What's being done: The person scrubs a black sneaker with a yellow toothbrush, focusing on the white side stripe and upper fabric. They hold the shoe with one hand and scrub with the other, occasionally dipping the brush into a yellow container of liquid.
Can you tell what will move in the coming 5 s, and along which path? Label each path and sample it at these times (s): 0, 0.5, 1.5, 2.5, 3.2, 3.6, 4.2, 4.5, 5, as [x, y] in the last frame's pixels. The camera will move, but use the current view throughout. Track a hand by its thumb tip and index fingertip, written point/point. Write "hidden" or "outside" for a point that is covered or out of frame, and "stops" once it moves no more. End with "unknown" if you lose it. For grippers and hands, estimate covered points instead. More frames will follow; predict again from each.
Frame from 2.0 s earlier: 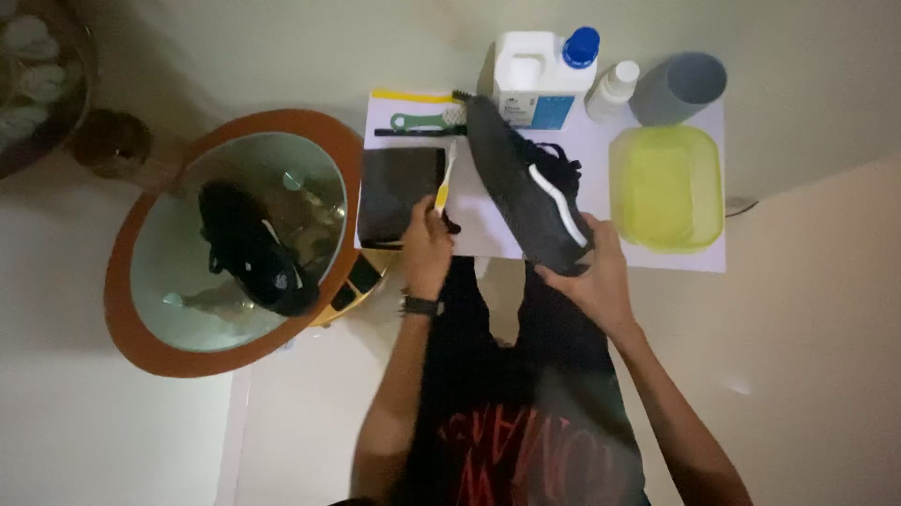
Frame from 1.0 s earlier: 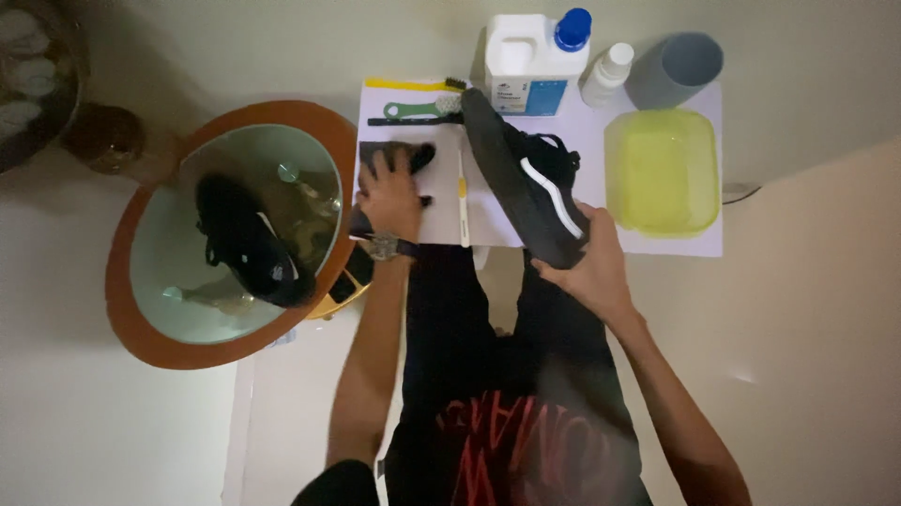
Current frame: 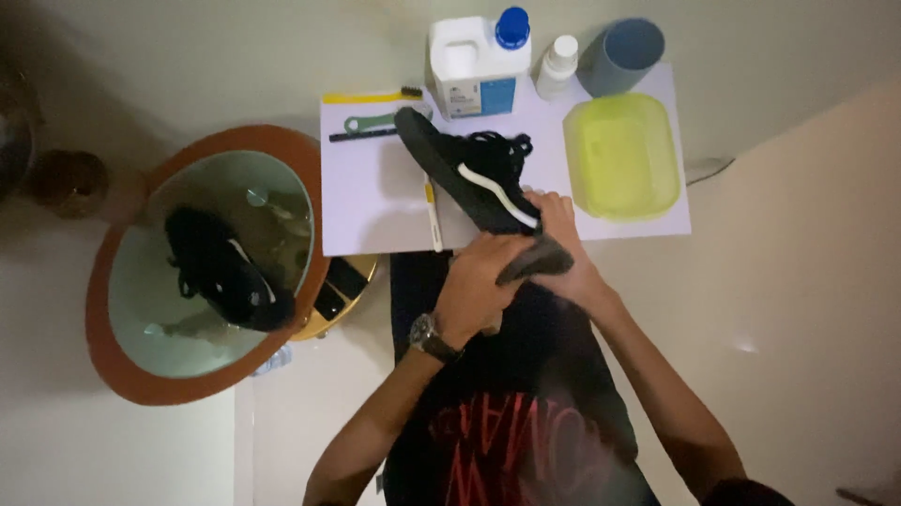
black sneaker with white stripe: [476, 174] [479, 178] [468, 185] [465, 184] [475, 180] [459, 183] [462, 186] [453, 190] [468, 203]
yellow and white toothbrush: [431, 197] [431, 197] [431, 197] [405, 179] [355, 121] [325, 138] [316, 149] [319, 161] [335, 174]
dark gray cloth: [529, 261] [443, 230] [338, 190] stops
left hand: [530, 271]/[537, 241] [453, 243]/[440, 214] [424, 206]/[417, 206] [412, 203]/[408, 181] [412, 161]/[394, 140] [399, 172]/[369, 151] [383, 171]/[356, 153] [377, 186]/[358, 173] [378, 182]/[360, 168]
right hand: [511, 266]/[522, 201] [512, 265]/[529, 194] [511, 215]/[517, 217] [496, 199]/[524, 215] [509, 244]/[536, 269] [551, 185]/[515, 195] [527, 221]/[527, 209] [509, 224]/[510, 232] [504, 202]/[481, 202]

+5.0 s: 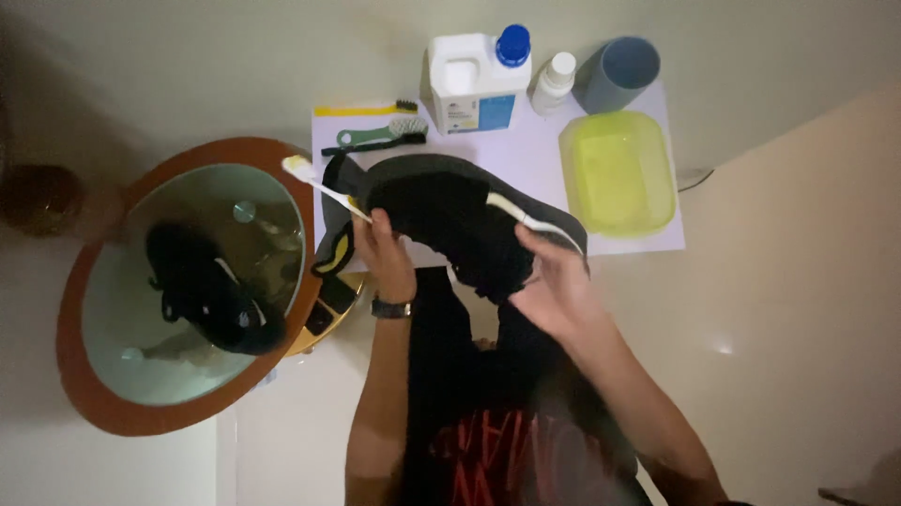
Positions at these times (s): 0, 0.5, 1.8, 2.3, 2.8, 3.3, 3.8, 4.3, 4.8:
black sneaker with white stripe: [472, 222] [481, 208] [498, 228] [495, 212] [494, 225] [490, 209] [486, 203] stops
yellow and white toothbrush: [338, 197] [357, 179] [405, 152] [402, 159] [395, 175] [400, 161] [600, 161] [599, 169] [597, 159]
left hand: [377, 200]/[357, 186] [389, 203]/[389, 186] [431, 172]/[424, 165] [431, 176]/[417, 193] [421, 192]/[414, 186] [408, 186]/[407, 174] [582, 171]/[592, 153] [583, 174]/[592, 165] [581, 156]/[578, 159]
right hand: [511, 224]/[488, 223] [463, 214]/[493, 233] [491, 230]/[494, 221] [490, 205]/[481, 142] [544, 272]/[547, 220] [545, 253]/[546, 214] [564, 254]/[575, 223] [567, 241]/[578, 214] [564, 244]/[555, 217]

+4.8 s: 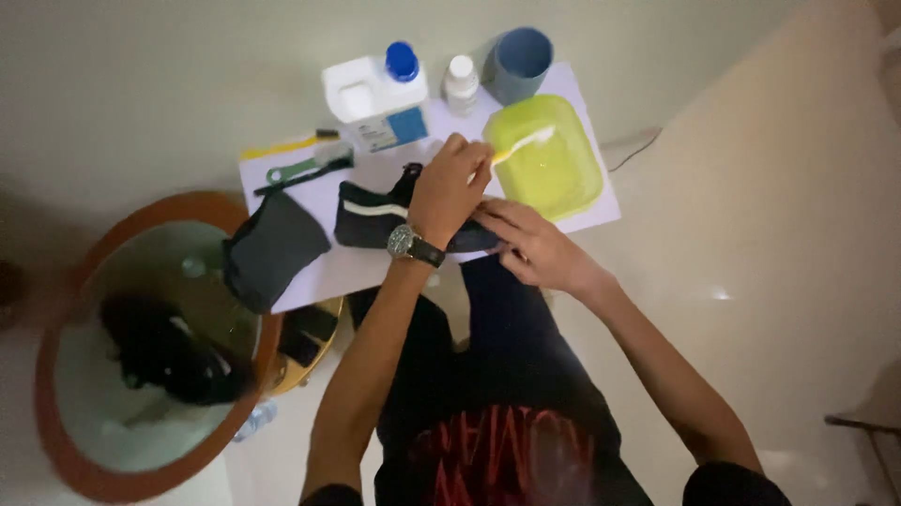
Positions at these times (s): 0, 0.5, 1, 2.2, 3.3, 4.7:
black sneaker with white stripe: [405, 214] [399, 218] [395, 233] [401, 220] [393, 217] [395, 224]
yellow and white toothbrush: [504, 155] [350, 220] [340, 249] [405, 251] [355, 238] [318, 220]
left hand: [487, 155]/[487, 158] [338, 246]/[347, 235] [319, 267]/[325, 257] [396, 249]/[382, 274] [344, 241]/[336, 269] [294, 207]/[271, 203]
right hand: [488, 243]/[474, 218] [417, 204]/[391, 178] [373, 195]/[378, 212] [386, 169]/[384, 194] [372, 179]/[373, 185] [373, 193]/[375, 198]

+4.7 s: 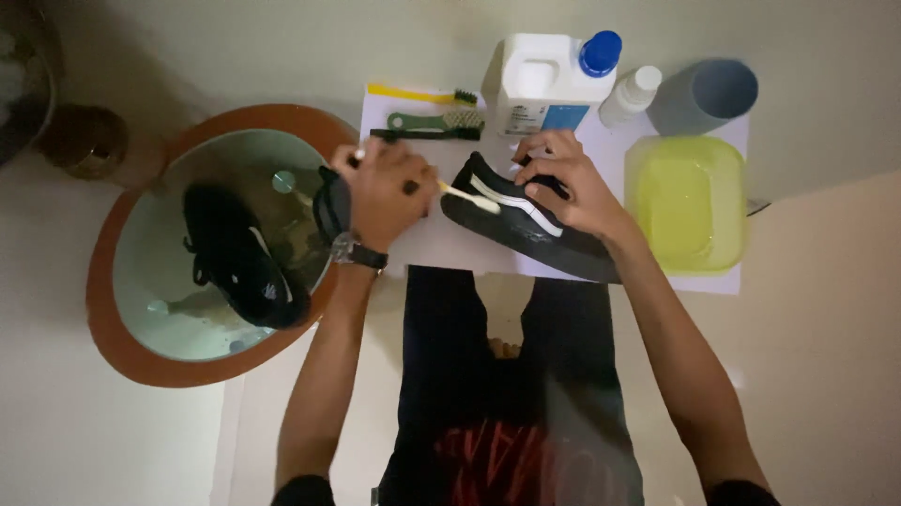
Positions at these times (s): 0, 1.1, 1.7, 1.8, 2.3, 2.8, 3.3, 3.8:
yellow and white toothbrush: [441, 186] [447, 187] [462, 196] [437, 182] [456, 187] [491, 205] [449, 185] [482, 190]
left hand: [424, 164]/[401, 152] [429, 159]/[441, 165] [458, 180]/[441, 191] [427, 171]/[417, 180] [444, 182]/[439, 181] [489, 190]/[471, 204] [455, 181]/[448, 184] [475, 179]/[463, 186]
right hand: [519, 182]/[516, 186] [512, 183]/[509, 186] [516, 173]/[512, 177] [519, 170]/[511, 173] [517, 164]/[517, 173] [517, 171]/[516, 173] [519, 167]/[519, 173] [520, 164]/[521, 163]

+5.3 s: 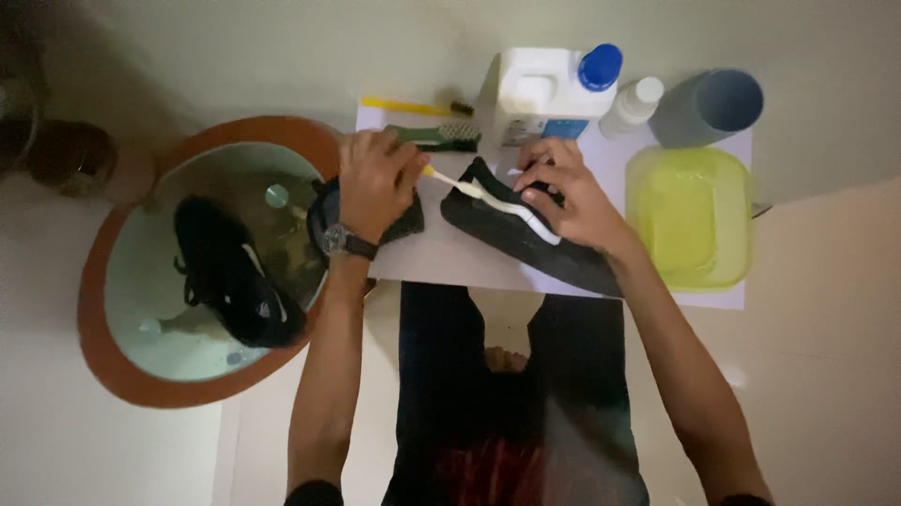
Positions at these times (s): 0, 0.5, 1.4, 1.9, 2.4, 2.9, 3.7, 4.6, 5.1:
black sneaker with white stripe: [527, 228] [520, 230] [522, 230] [523, 226] [534, 225] [530, 223] [533, 228] [557, 230] [547, 224]
yellow and white toothbrush: [429, 171] [434, 177] [416, 180] [422, 187] [469, 201] [441, 182] [443, 215] [662, 208] [646, 203]
left hand: [424, 156]/[413, 160] [427, 159]/[416, 169] [405, 162]/[404, 170] [410, 178]/[407, 187] [463, 190]/[453, 193] [432, 171]/[425, 173] [434, 203]/[421, 215] [641, 200]/[657, 192] [639, 193]/[634, 191]
right hand: [517, 189]/[511, 188] [515, 191]/[510, 195] [518, 190]/[511, 196] [517, 190]/[513, 192] [522, 182]/[516, 188] [521, 179]/[519, 185] [524, 181]/[521, 186] [618, 297]/[621, 285] [621, 293]/[621, 280]

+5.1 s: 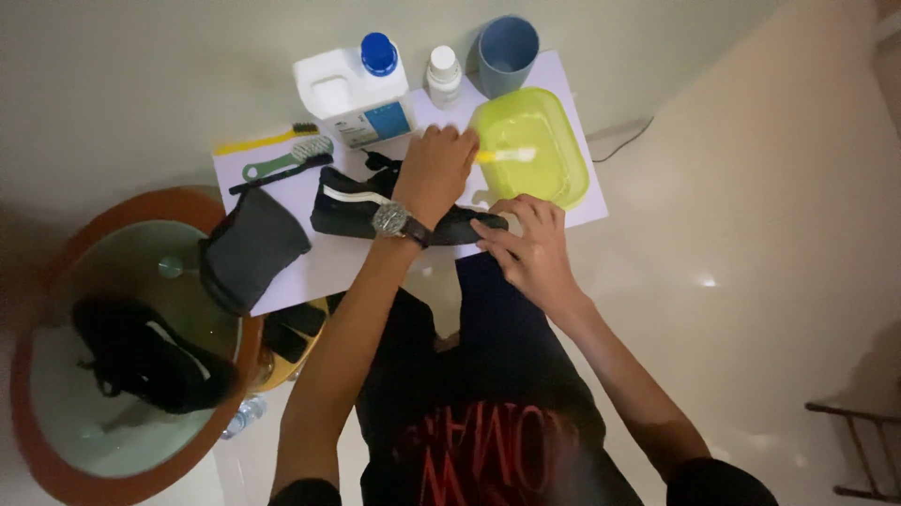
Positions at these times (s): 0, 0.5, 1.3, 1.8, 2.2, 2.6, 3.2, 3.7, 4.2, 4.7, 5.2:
black sneaker with white stripe: [391, 204] [400, 209] [377, 222] [376, 216] [375, 215] [374, 216] [368, 214] [356, 211] [359, 212] stops
yellow and white toothbrush: [484, 156] [393, 168] [342, 252] [345, 245] [353, 243] [302, 242] [328, 236] [270, 245] [319, 242] [277, 244] [295, 248]
left hand: [474, 149]/[471, 149] [377, 168]/[384, 165] [331, 246]/[328, 253] [340, 240]/[325, 245] [351, 230]/[335, 242] [308, 235]/[292, 245] [317, 229]/[305, 238] [264, 240]/[242, 251] [315, 236]/[300, 246] [270, 242]/[250, 248] [283, 244]/[271, 263]
right hand: [479, 240]/[473, 230] [468, 237]/[442, 213] [419, 273]/[415, 194] [426, 260]/[404, 178] [424, 263]/[406, 176] [421, 258]/[407, 174] [421, 262]/[401, 178] [404, 245]/[371, 229] [405, 248]/[378, 232] [407, 249]/[388, 238] [403, 249]/[397, 244]

